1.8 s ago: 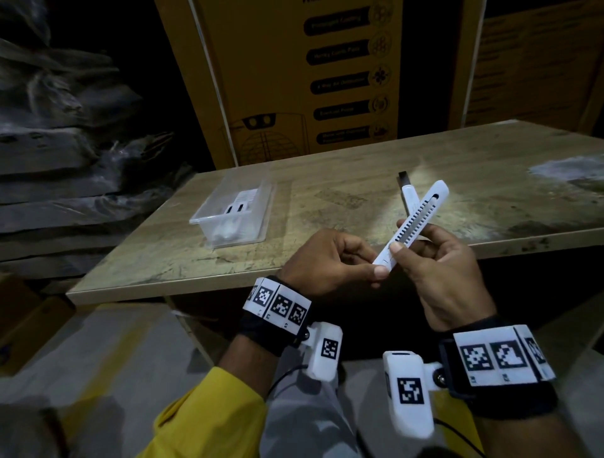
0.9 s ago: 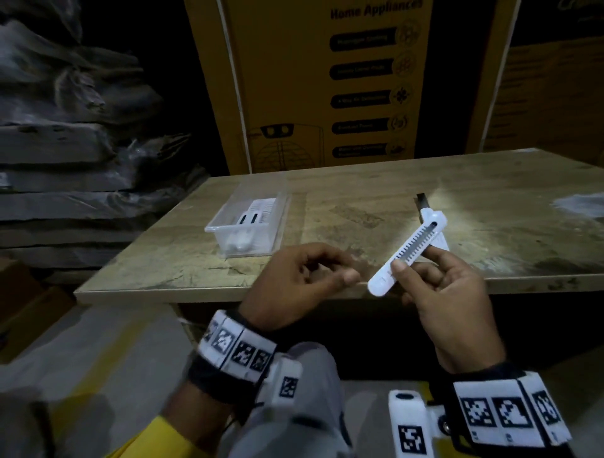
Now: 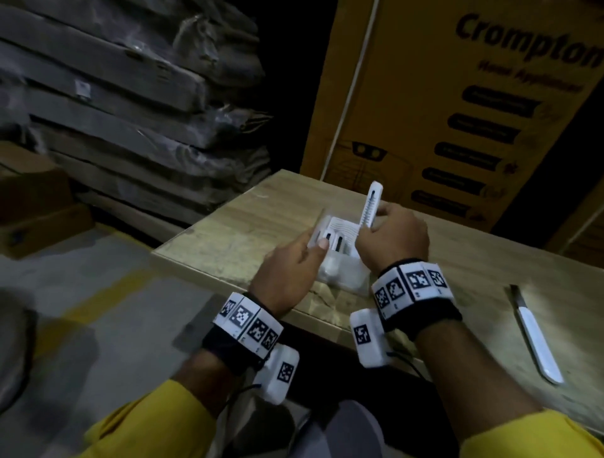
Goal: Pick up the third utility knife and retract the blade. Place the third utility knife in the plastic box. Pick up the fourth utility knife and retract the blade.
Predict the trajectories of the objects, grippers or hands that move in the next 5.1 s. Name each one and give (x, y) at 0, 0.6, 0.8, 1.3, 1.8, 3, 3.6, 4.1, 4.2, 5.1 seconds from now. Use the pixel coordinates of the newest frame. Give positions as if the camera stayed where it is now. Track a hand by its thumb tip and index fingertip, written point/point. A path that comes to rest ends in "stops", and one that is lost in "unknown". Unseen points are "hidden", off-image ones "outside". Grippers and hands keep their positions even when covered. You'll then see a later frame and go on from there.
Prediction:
white utility knife: (369, 211) (361, 229) (359, 235) (353, 249) stops
white utility knife: (538, 342) (538, 342) (538, 342) (538, 342) hidden (536, 376) (524, 369) (525, 402) (525, 407) (555, 418)
left hand: (325, 235)/(328, 226) (326, 237)/(327, 224) (325, 238)/(327, 224) (328, 237)/(329, 229) (339, 235)/(314, 210) (551, 337)/(523, 343) (530, 380)/(540, 384) (533, 410)/(534, 399) (535, 418)/(537, 406) (518, 454)/(544, 421)
right hand: (361, 229)/(368, 212) (353, 248)/(362, 248) (352, 246)/(360, 250) (367, 245)/(352, 234) (497, 305)/(493, 291) (584, 433)/(602, 428) (557, 417)/(569, 418) outside/(603, 408) outside/(603, 413) outside

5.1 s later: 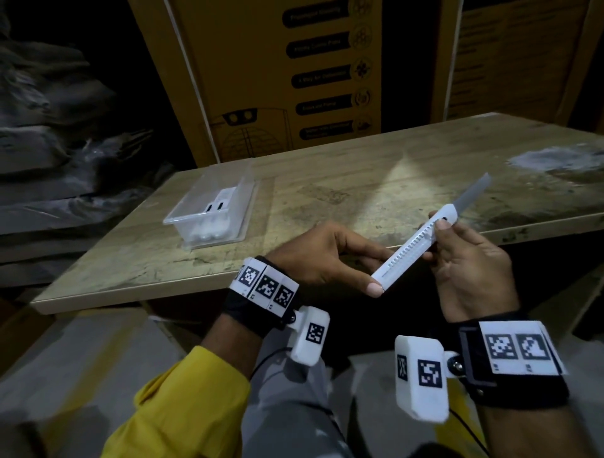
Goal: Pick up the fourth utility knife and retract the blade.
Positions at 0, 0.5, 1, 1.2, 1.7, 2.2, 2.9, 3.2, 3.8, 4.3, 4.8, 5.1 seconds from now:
white utility knife: (413, 248) (415, 239) (417, 242) (418, 243) (420, 236) (422, 231) (421, 222) (416, 227) (419, 227) (411, 222) (374, 205) (291, 189)
left hand: (372, 288)/(391, 254) (379, 279)/(393, 252) (380, 283)/(383, 263) (381, 283)/(383, 264) (378, 281)/(381, 261) (383, 279)/(385, 260) (384, 271)/(381, 259) (390, 269)/(383, 259) (390, 269)/(382, 259) (383, 269)/(378, 257) (355, 262)/(350, 251) (283, 244)/(280, 231)
right hand: (435, 220)/(428, 219) (425, 219)/(406, 221) (426, 222)/(410, 223) (422, 228)/(412, 223) (413, 236)/(409, 221) (416, 226)/(409, 219) (400, 238)/(399, 220) (400, 236)/(396, 224) (394, 246)/(399, 225) (392, 244)/(398, 222) (360, 233)/(353, 229) (294, 221)/(287, 214)

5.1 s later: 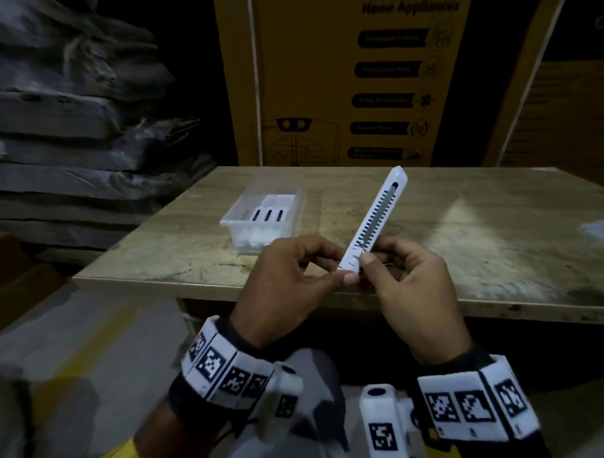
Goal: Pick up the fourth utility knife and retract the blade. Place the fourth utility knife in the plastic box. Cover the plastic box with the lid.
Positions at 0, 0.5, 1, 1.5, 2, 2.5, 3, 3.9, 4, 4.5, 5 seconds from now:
white utility knife: (373, 221) (291, 182) hidden hidden hidden hidden hidden hidden hidden hidden hidden
clear plastic box: (264, 216) (264, 216) (264, 216) (264, 219) (241, 210) (235, 200) (260, 213) (327, 239) (326, 240) (344, 253) (361, 259)
clear plastic lid: (294, 225) (294, 225) (294, 225) (294, 225) (273, 235) (280, 237) (342, 240) (421, 189) (385, 207) (361, 221) (368, 229)
left hand: (352, 277)/(350, 262) (223, 197)/(232, 188) (234, 206)/(240, 196) (262, 222)/(245, 201) (230, 215)/(216, 211) (223, 211)/(209, 209) (254, 224)/(241, 223) (312, 253)/(314, 221) (313, 254)/(317, 221) (355, 257)/(347, 242) (391, 271)/(348, 237)
right hand: (367, 254)/(361, 246) (292, 197)/(288, 200) (287, 205)/(289, 198) (301, 209)/(296, 198) (278, 254)/(275, 247) (287, 264)/(305, 264) (375, 289)/(380, 284) (451, 227)/(444, 218) (432, 231)/(422, 224) (417, 237)/(420, 264) (447, 246)/(433, 285)

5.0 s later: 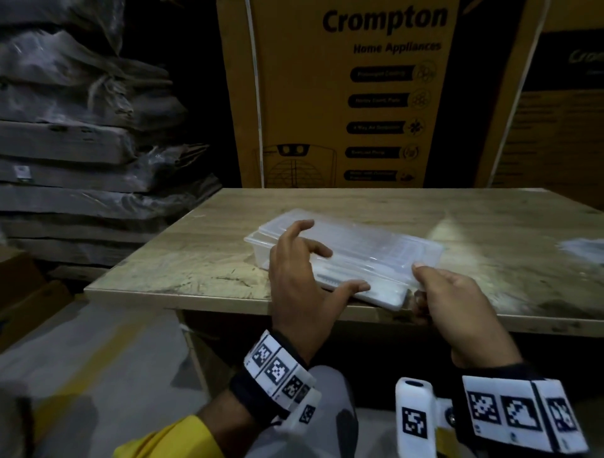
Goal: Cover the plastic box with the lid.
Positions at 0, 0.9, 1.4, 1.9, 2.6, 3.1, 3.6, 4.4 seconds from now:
clear plastic box: (340, 272) (339, 271) (340, 272) (340, 272) (340, 272) (338, 272) (323, 264) (260, 254)
clear plastic lid: (349, 245) (341, 247) (344, 248) (345, 249) (342, 250) (343, 251) (326, 243) (260, 232)
left hand: (367, 282)/(327, 251) (309, 257)/(299, 242) (312, 238)/(299, 232) (306, 228)/(297, 212) (310, 231)/(295, 215) (311, 227)/(296, 214) (314, 237)/(312, 228) (250, 279)/(266, 245)
right hand: (412, 259)/(405, 295) (379, 279)/(394, 243) (385, 272)/(398, 245) (395, 268)/(410, 230) (398, 272)/(395, 242) (399, 275)/(398, 256) (359, 280)/(375, 247) (321, 295)/(307, 263)

